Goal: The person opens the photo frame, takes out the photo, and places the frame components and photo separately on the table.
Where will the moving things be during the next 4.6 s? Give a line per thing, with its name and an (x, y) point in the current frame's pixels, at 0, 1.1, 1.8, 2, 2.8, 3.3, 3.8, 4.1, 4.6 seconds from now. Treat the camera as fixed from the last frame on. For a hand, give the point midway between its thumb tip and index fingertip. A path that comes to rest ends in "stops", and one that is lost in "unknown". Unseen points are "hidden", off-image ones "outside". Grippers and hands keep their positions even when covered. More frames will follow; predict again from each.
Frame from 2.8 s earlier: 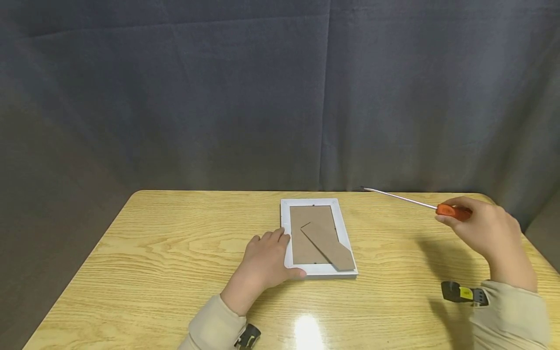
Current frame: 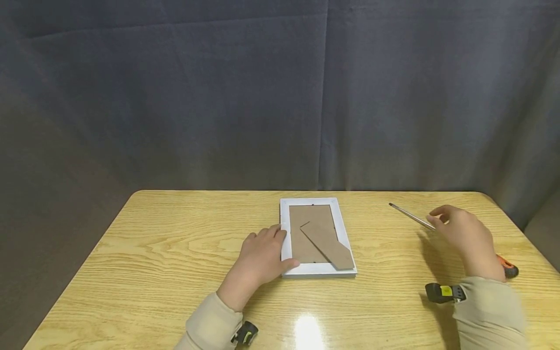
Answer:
gray photo frame with cardboard back: (314, 234) (314, 234) (314, 233) (314, 232) (305, 222) (289, 219) (286, 220) (281, 218) (279, 219)
left hand: (293, 242) (289, 237) (288, 235) (287, 235) (294, 225) (293, 213) (292, 216) (273, 214) (258, 209)
right hand: (419, 214) (345, 230) (341, 229) (341, 227) (337, 206) (321, 206) (306, 213) (313, 213) (322, 210)

